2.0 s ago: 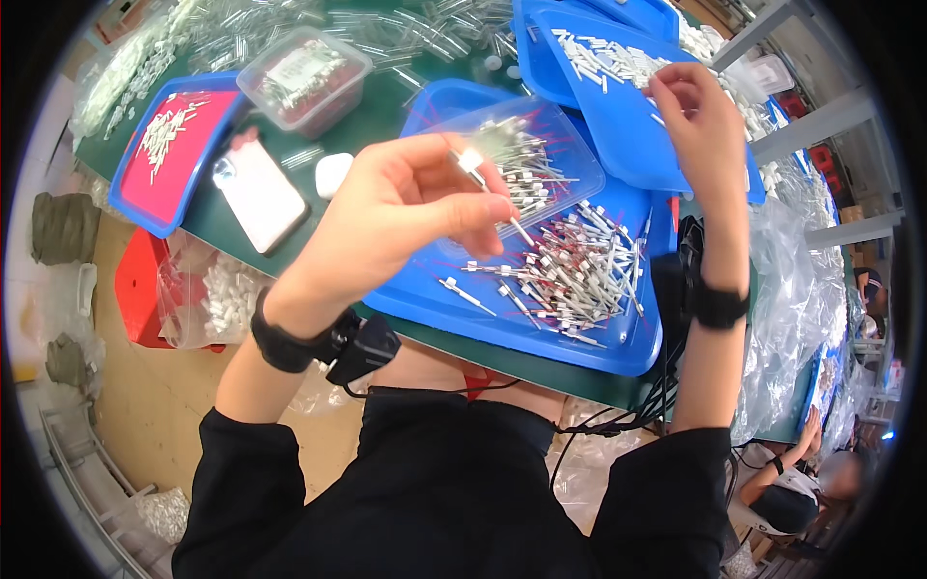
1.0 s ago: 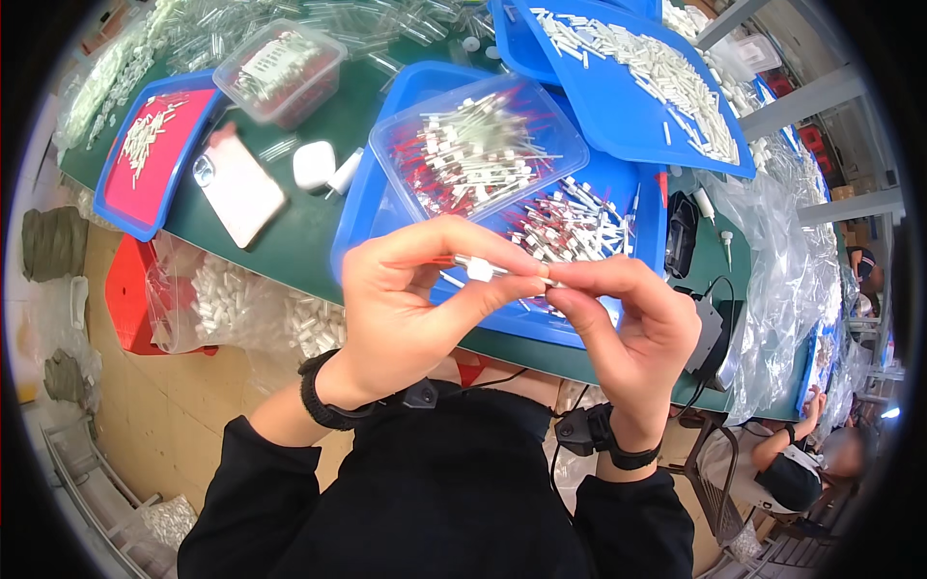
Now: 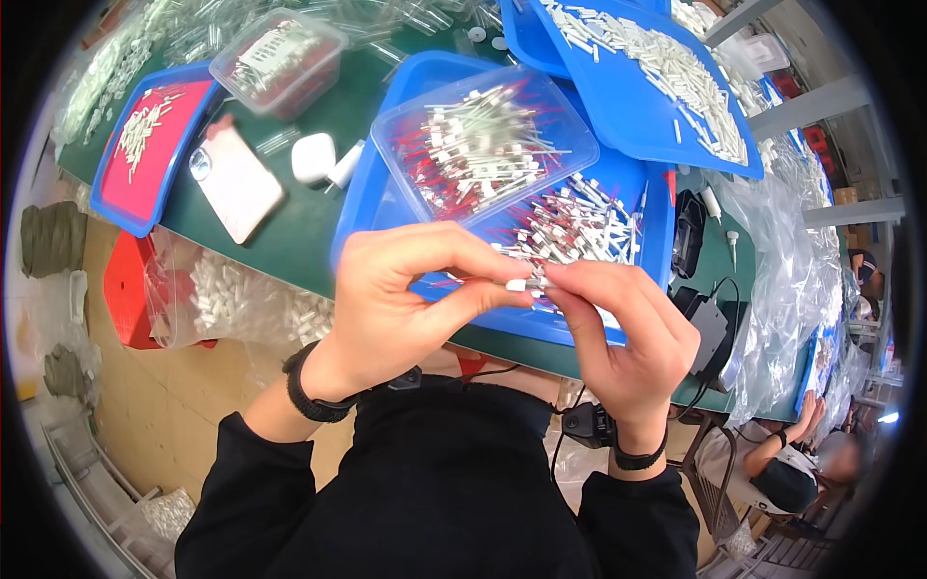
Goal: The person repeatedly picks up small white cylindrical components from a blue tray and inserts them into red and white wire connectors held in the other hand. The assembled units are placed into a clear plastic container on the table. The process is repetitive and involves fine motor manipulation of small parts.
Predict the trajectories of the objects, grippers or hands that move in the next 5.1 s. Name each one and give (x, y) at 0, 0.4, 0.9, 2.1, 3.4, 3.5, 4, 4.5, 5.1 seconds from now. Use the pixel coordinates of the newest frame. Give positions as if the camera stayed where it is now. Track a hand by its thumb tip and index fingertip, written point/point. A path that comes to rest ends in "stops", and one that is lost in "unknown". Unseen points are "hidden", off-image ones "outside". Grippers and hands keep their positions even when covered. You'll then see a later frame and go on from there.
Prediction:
red wire with white connector: (524, 285) (522, 287) (562, 255) hidden hidden hidden hidden hidden hidden
left hand: (499, 280)/(513, 272) (499, 286)/(515, 273) (520, 277)/(542, 219) (524, 207)/(538, 193) (514, 259)/(541, 252) (512, 258)/(538, 251) (512, 271)/(540, 260) (481, 184)/(491, 146) (467, 135)/(475, 125)
right hand: (556, 285)/(562, 271) (554, 290)/(558, 278) (576, 277)/(578, 253) (650, 120)/(639, 98) (578, 278)/(580, 259) (574, 280)/(579, 259) (568, 283)/(573, 266) (611, 222)/(629, 197) (624, 86)/(628, 86)

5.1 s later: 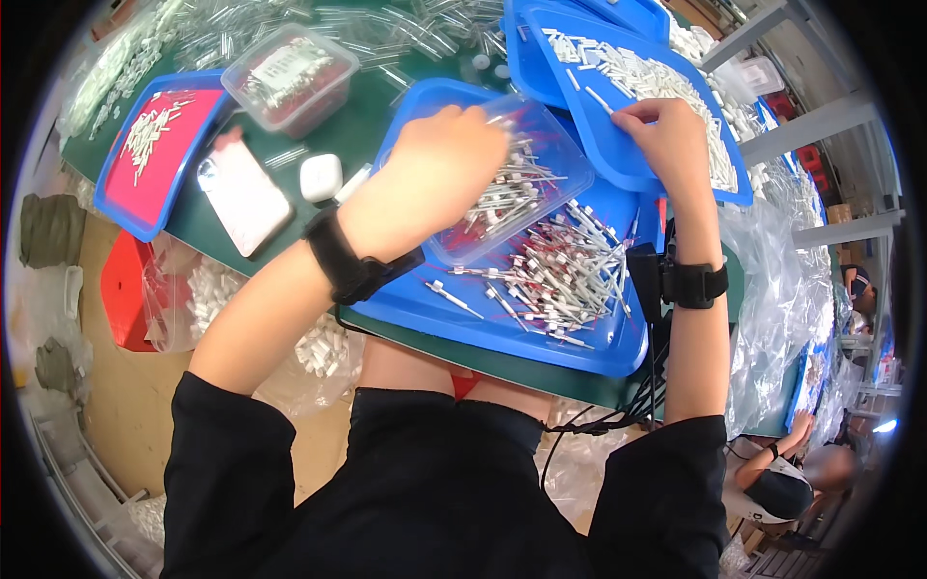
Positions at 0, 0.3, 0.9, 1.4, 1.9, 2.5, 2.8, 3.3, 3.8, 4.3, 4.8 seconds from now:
red wire with white connector: hidden hidden (569, 188) (570, 238) (574, 277) (563, 291) (560, 304) hidden hidden hidden hidden
red wire with white connector: hidden hidden hidden hidden hidden hidden hidden hidden hidden (527, 123) (517, 160)
small white tube: hidden (667, 108) (644, 199) (640, 247) hidden hidden hidden hidden hidden hidden hidden
small white tube: hidden hidden (618, 119) (618, 119) (618, 119) (618, 119) (618, 119) (618, 119) (626, 107) (681, 168) (622, 230)
left hand: (472, 162)/(480, 152) (474, 160)/(476, 146) (514, 200)/(532, 185) (517, 241)/(547, 228) (531, 286)/(558, 265) (526, 288)/(551, 275) (524, 294)/(551, 286) (492, 178)/(496, 162) (485, 166)/(495, 150) (489, 140)/(492, 122) (537, 206)/(549, 204)
right hand: (623, 117)/(627, 116) (672, 113)/(671, 106) (646, 214)/(642, 193) (640, 259)/(640, 233) (602, 294)/(605, 278) (589, 301)/(597, 290) (567, 308)/(582, 286) (656, 201)/(671, 189) (633, 115)/(635, 112) (682, 178)/(686, 170) (620, 238)/(618, 215)

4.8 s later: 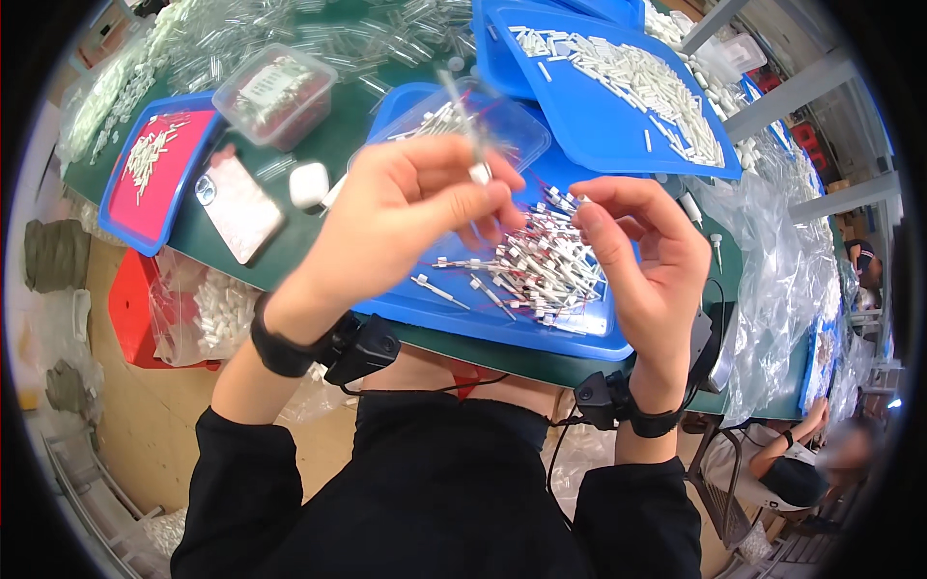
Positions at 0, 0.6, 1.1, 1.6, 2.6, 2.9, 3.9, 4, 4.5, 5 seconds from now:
red wire with white connector: (472, 148) (528, 242) (525, 250) (528, 256) (543, 286) (536, 294) hidden hidden hidden hidden
small white tube: (579, 201) (603, 244) (596, 257) (587, 266) hidden hidden hidden hidden hidden hidden
small white tube: (647, 140) (647, 140) (647, 140) (647, 140) (647, 140) (647, 140) (647, 140) (647, 140) (650, 137) (648, 109)
left hand: (494, 188)/(509, 186) (473, 252)/(496, 235) (458, 253)/(481, 235) (455, 264)/(479, 242) (503, 294)/(515, 267) (507, 297)/(511, 274) (445, 194)/(454, 177) (455, 172)/(462, 159) (465, 154)/(456, 148) (442, 59)/(441, 59)
right hand: (583, 212)/(579, 189) (611, 254)/(610, 229) (606, 265)/(599, 242) (600, 277)/(594, 258) (560, 290)/(571, 276) (546, 295)/(553, 273) (581, 222)/(594, 210) (620, 171)/(630, 164) (648, 140)/(655, 146) (657, 102)/(656, 102)

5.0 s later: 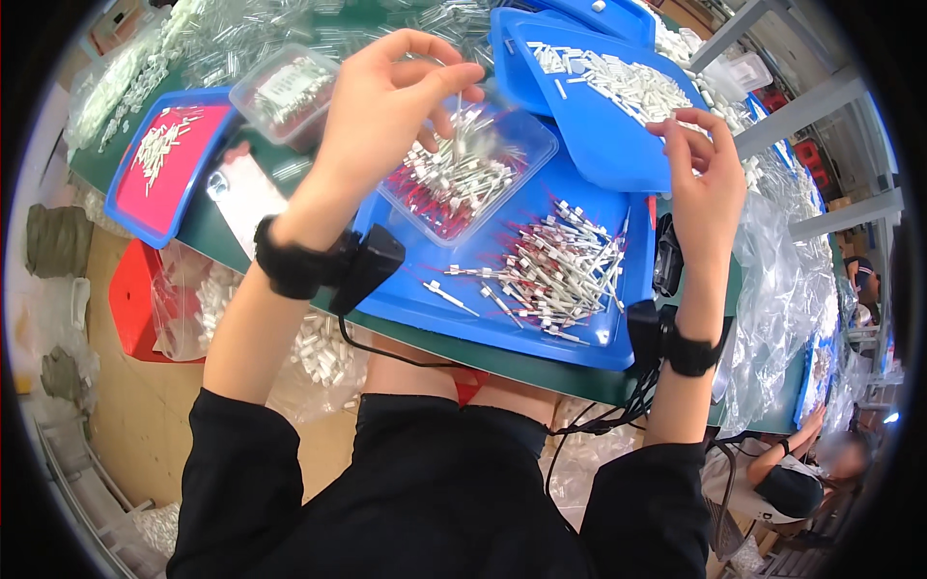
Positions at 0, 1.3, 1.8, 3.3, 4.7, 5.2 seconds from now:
red wire with white connector: (461, 104) (567, 229) (569, 250) hidden hidden hidden
red wire with white connector: hidden hidden hidden hidden (523, 238) (549, 277)
small white tube: (660, 130) (602, 234) (581, 254) hidden hidden hidden
left hand: (471, 72)/(469, 72) (523, 240)/(540, 221) (525, 269)/(548, 240) (485, 193)/(479, 183) (547, 256)/(546, 221) (527, 277)/(545, 261)
right hand: (670, 124)/(669, 123) (608, 244)/(604, 235) (585, 271)/(592, 255) (617, 117)/(622, 109) (583, 269)/(585, 254) (565, 280)/(573, 266)

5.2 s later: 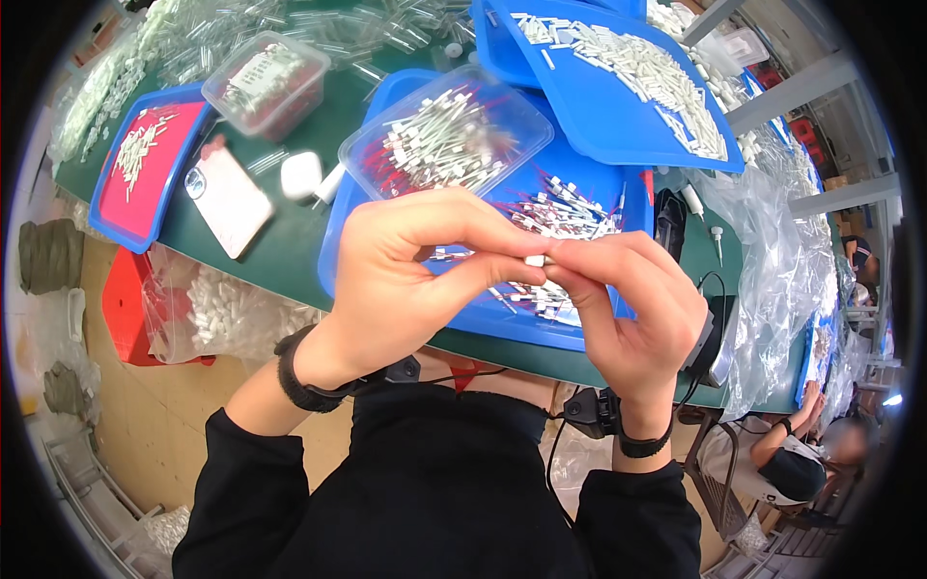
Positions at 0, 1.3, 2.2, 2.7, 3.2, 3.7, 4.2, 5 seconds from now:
red wire with white connector: hidden (456, 99) (497, 232) (525, 256) (524, 262) hidden hidden hidden
red wire with white connector: hidden hidden hidden hidden hidden hidden (463, 80) (475, 207)
small white tube: hidden (580, 61) (564, 265) hidden hidden hidden hidden hidden
small white tube: hidden hidden hidden hidden hidden hidden (619, 59) (552, 235)
left hand: (513, 262)/(532, 244) (473, 125)/(470, 100) (533, 253)/(500, 209) (505, 266)/(514, 249) (494, 258)/(513, 244) (433, 141)/(435, 125) (462, 111)/(461, 99) (519, 241)/(513, 205)
right hand: (555, 263)/(563, 249) (581, 66)/(586, 57) (560, 277)/(563, 256) (555, 264)/(555, 246) (535, 268)/(539, 253) (606, 62)/(610, 55) (621, 59)/(622, 51) (553, 253)/(556, 225)

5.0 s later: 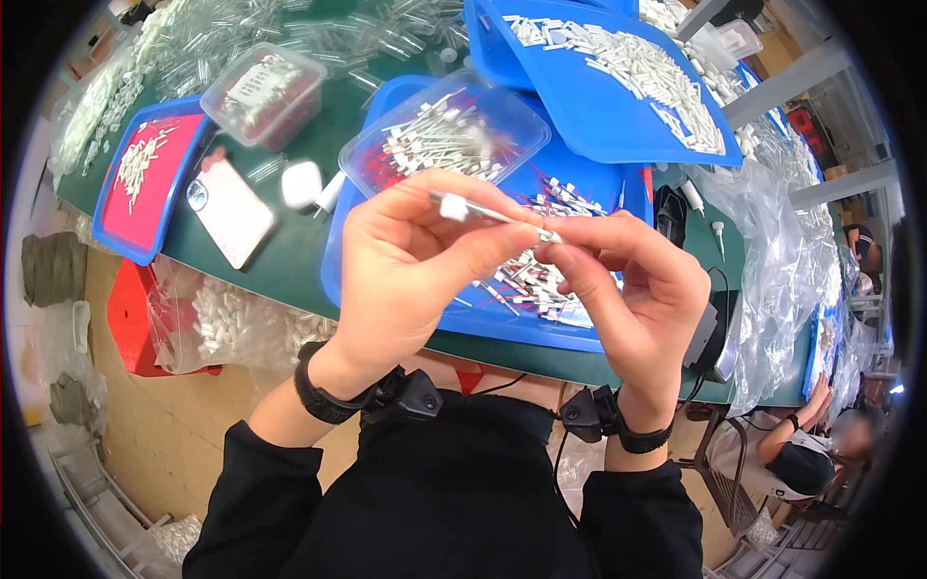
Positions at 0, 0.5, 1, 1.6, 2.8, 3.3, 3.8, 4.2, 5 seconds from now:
red wire with white connector: (472, 211) (522, 250) (519, 263) hidden hidden hidden hidden hidden hidden
red wire with white connector: hidden hidden hidden (459, 89) (474, 179) (498, 214) (529, 249) (537, 246) hidden
left hand: (516, 244)/(509, 208) (500, 252)/(511, 236) (498, 264)/(514, 250) (451, 152)/(449, 141) (504, 210)/(515, 197) (529, 242)/(532, 216) (502, 251)/(506, 239) (494, 262)/(511, 188) (449, 123)/(445, 115)
right hand: (550, 254)/(552, 226) (552, 258)/(550, 239) (541, 264)/(538, 243) (616, 79)/(623, 76) (553, 244)/(551, 222) (558, 251)/(559, 234) (552, 262)/(555, 241) (548, 257)/(551, 226) (607, 91)/(614, 85)

